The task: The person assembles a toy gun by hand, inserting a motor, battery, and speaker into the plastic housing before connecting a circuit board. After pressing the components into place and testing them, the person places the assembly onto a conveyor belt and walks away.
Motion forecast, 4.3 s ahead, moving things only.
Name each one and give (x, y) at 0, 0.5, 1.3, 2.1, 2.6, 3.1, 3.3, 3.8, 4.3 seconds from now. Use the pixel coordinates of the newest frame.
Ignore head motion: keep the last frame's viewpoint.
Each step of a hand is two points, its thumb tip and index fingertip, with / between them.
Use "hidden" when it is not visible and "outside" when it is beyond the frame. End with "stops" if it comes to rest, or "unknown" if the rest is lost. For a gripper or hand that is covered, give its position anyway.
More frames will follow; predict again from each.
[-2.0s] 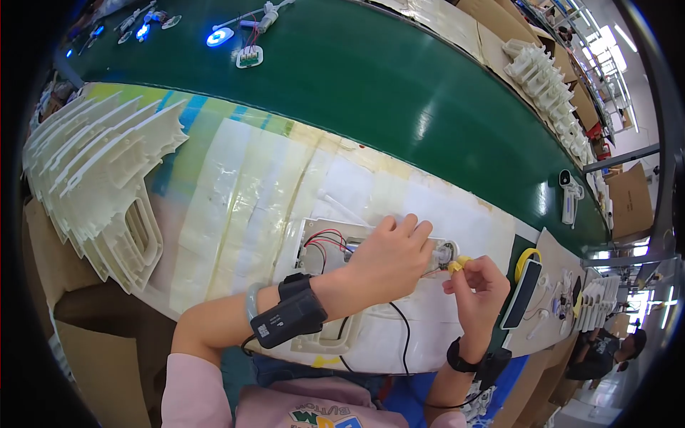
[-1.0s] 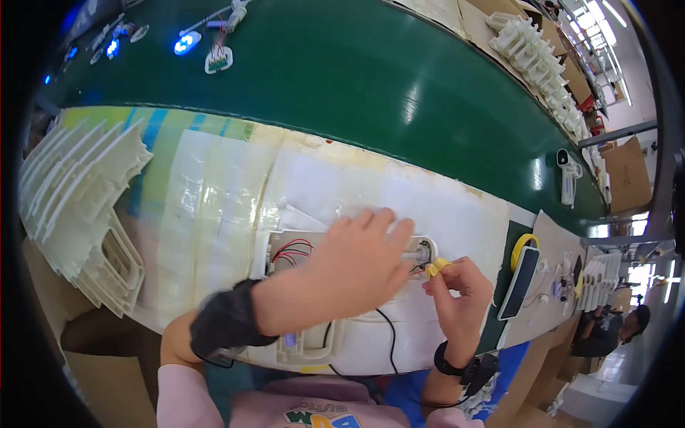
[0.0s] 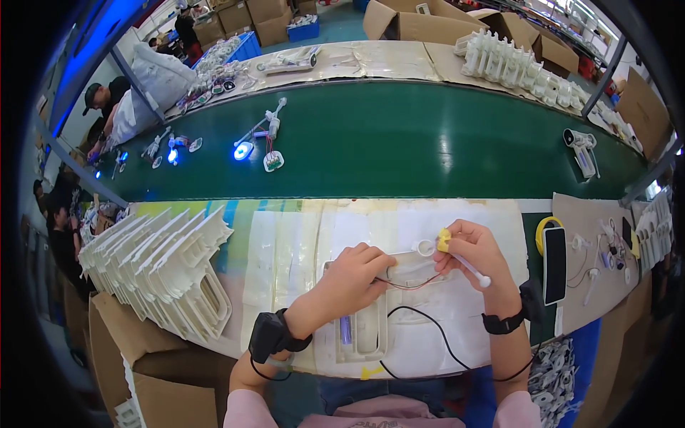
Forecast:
white toy gun housing with components: (369, 300) (373, 300) (385, 285) (381, 288) (373, 285) (372, 287) (374, 286) (376, 285) (380, 289)
left hand: (385, 286)/(393, 264) (387, 284)/(397, 263) (392, 281)/(379, 283) (381, 281)/(386, 264) (359, 282)/(355, 266) (349, 276)/(346, 259) (349, 276)/(346, 262) (353, 275)/(348, 270) (348, 277)/(346, 269)
right hand: (445, 237)/(439, 239) (446, 283)/(436, 267) (433, 305)/(427, 290) (396, 315)/(407, 315) (385, 323)/(401, 313) (381, 325)/(400, 315) (382, 324)/(400, 314) (382, 320)/(397, 310) (371, 345)/(386, 333)

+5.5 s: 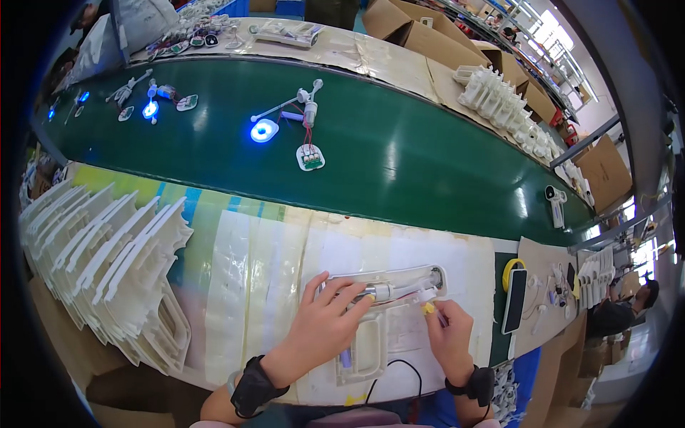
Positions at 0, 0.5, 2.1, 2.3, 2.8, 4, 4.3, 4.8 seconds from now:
white toy gun housing with components: (375, 308) (375, 308) (366, 306) (364, 304) (372, 281) (470, 170) stops
wired motor, battery and circuit board assembly: (307, 114) (307, 114) (307, 114) (307, 114) (307, 114) (357, 116) (351, 117) (358, 126)
left hand: (352, 316)/(366, 302) (354, 316)/(366, 303) (349, 314)/(363, 304) (346, 313)/(358, 306) (331, 298)/(336, 293) (334, 286)/(337, 268) stops
right hand: (428, 308)/(434, 310) (428, 312)/(430, 308) (442, 275)/(439, 259) (440, 281)/(451, 262) (346, 350)/(378, 313) (339, 169)/(359, 155) (370, 159)/(372, 157) (378, 174)/(381, 161)

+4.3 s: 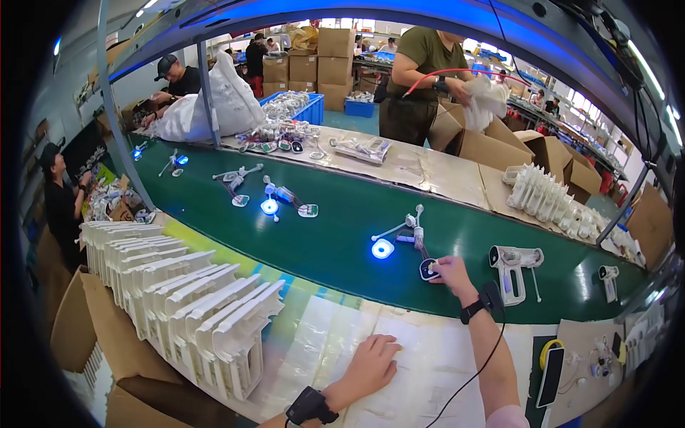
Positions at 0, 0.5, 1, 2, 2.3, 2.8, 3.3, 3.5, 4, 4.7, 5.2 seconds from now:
white toy gun housing shell: hidden hidden hidden (423, 406) (440, 406) (440, 406) (440, 406) (419, 413) (412, 401) (431, 395) (430, 400)
wired motor, battery and circuit board assembly: (416, 238) (422, 243) (425, 247) (470, 287) (497, 318) (499, 333) (434, 368) (425, 367) (415, 362) (424, 365) (424, 367)
left hand: (395, 363)/(400, 349) (394, 364)/(400, 348) (373, 364)/(379, 352) (368, 381)/(364, 368) (462, 320)/(458, 302) (486, 298)/(480, 293) (400, 418)/(406, 385) (397, 404)/(396, 368) (399, 409)/(398, 373) (397, 406)/(400, 384) (399, 405)/(401, 383)
right hand: (431, 265)/(433, 263) (437, 277)/(440, 266) (435, 286)/(442, 268) (487, 283)/(486, 286) (516, 269)/(511, 272) (526, 285)/(518, 289) (428, 382)/(430, 384) (409, 386)/(414, 387) (407, 395)/(413, 392) (439, 424)/(442, 405) (449, 372)/(447, 361)

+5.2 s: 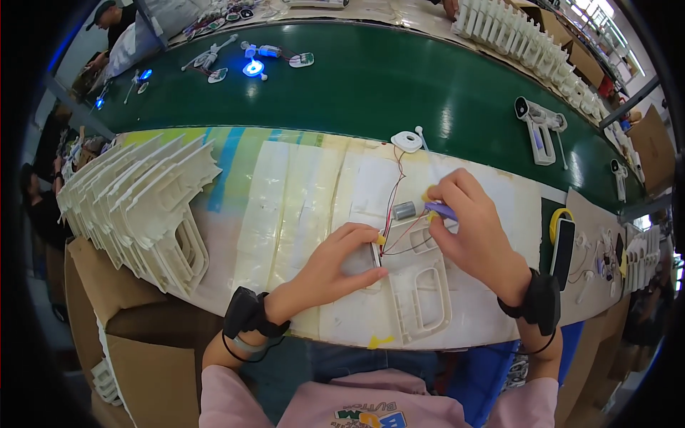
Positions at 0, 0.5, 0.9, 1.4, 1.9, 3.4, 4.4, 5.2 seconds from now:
white toy gun housing shell: (415, 265) (410, 256) (416, 252) (411, 269) (410, 270) (420, 254) (410, 281) (411, 284)
wired motor, battery and circuit board assembly: (402, 213) (401, 214) (402, 214) (416, 221) (408, 251) (399, 189) (479, 234) (470, 227)
left hand: (379, 274)/(379, 242) (383, 277)/(381, 243) (383, 280)/(381, 246) (377, 277)/(374, 241) (372, 279)/(370, 243) (404, 144)/(409, 143) (474, 234)/(463, 240) (465, 230)/(452, 234)
right hand: (439, 224)/(434, 205) (414, 325)/(412, 320) (422, 306)/(423, 302) (436, 234)/(422, 210) (433, 196)/(427, 192) (428, 308)/(441, 294) (501, 248)/(506, 242) (492, 239)/(495, 230)

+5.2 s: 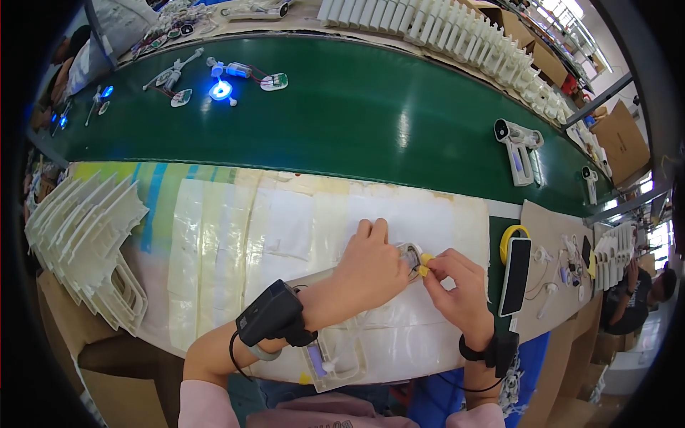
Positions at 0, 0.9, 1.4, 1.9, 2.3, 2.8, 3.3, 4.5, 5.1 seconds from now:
white toy gun housing shell: (340, 321) (335, 313) (334, 315) (342, 315) (345, 316) (343, 316) (344, 313) (349, 307) (354, 302)
wired motor, battery and circuit board assembly: (401, 262) (341, 288) (360, 288) (374, 291) (373, 290) (373, 289) (374, 285) (375, 282) (376, 279)
left hand: (397, 263)/(385, 267) (330, 279)/(328, 266) (349, 296)/(349, 277) (355, 300)/(369, 283) (356, 299)/(376, 278) (363, 299)/(372, 293) (371, 292)/(359, 291) (354, 291)/(361, 270) (357, 293)/(359, 268)
right hand: (428, 274)/(429, 265) (383, 295)/(403, 279) (409, 302)/(412, 273) (416, 302)/(408, 283) (416, 303)/(402, 283) (413, 317)/(409, 296) (413, 316)/(407, 294) (359, 338)/(382, 334) (361, 341)/(383, 329)

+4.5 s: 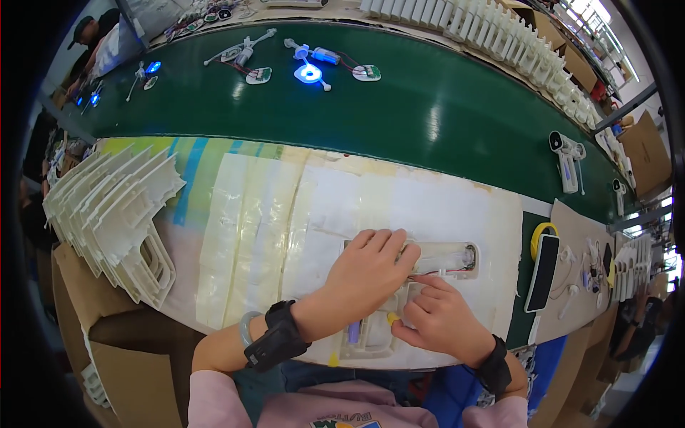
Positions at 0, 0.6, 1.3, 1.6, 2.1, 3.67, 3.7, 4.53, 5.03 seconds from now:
white toy gun housing shell: (387, 289) (392, 284) (386, 280) (387, 281) (430, 179) (493, 109) stops
wired motor, battery and circuit board assembly: (415, 265) (416, 264) (392, 262) (388, 261) (423, 168) (492, 100) stops
wired motor, battery and circuit board assembly: (324, 57) (324, 57) (324, 57) (324, 57) (324, 57) (349, 47) (348, 48) (388, 92) (457, 85)
left hand: (393, 273)/(404, 252) (396, 276)/(401, 250) (361, 264)/(364, 251) (356, 263)/(357, 250) (321, 219)/(316, 210) (306, 211)/(302, 205) (305, 211)/(301, 205) (388, 71)/(356, 71) (407, 75)/(406, 83)
right hand: (394, 321)/(417, 317) (397, 324)/(419, 313) (382, 324)/(411, 311) (393, 331)/(411, 312) (441, 231)/(458, 219) (405, 96)/(410, 72) (406, 96)/(411, 72) (412, 141)/(417, 129) (498, 121)/(481, 121)

